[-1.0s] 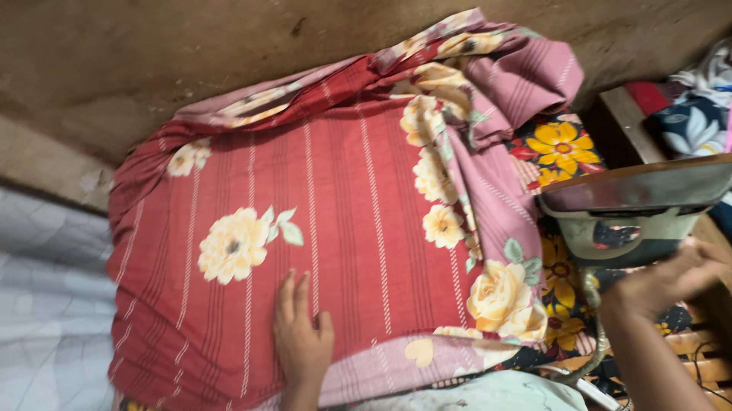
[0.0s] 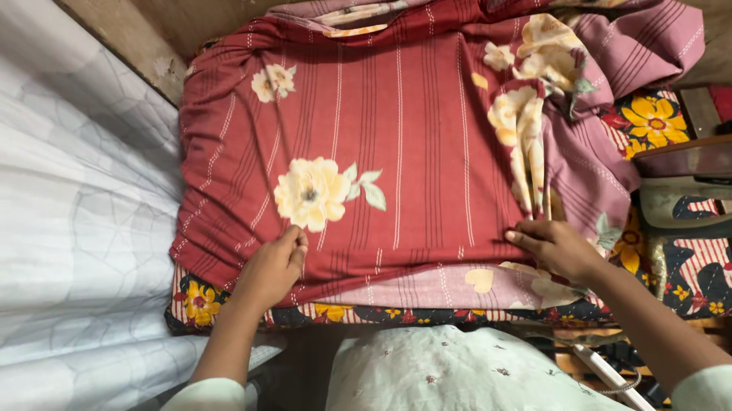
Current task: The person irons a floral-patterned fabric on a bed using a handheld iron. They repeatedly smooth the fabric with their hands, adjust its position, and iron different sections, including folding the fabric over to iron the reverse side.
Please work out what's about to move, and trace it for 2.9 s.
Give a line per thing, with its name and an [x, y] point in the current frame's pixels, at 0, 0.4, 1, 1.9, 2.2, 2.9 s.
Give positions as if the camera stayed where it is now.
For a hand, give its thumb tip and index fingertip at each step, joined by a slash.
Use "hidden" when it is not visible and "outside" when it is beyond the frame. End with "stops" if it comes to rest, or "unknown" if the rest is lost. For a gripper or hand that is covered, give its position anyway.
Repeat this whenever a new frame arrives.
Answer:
red striped floral fabric: [406, 154] [410, 178] [402, 159] [393, 145] [382, 128] [408, 144]
left hand: [302, 246]/[300, 244] [318, 285]/[303, 294] [320, 133]/[316, 111] [322, 37]/[314, 29] [305, 100]/[293, 83] [308, 173]/[294, 148]
right hand: [509, 237]/[513, 244] [521, 253]/[521, 258] [507, 88]/[505, 90] [440, 29]/[461, 17] [429, 85]/[444, 65] [506, 164]/[520, 138]

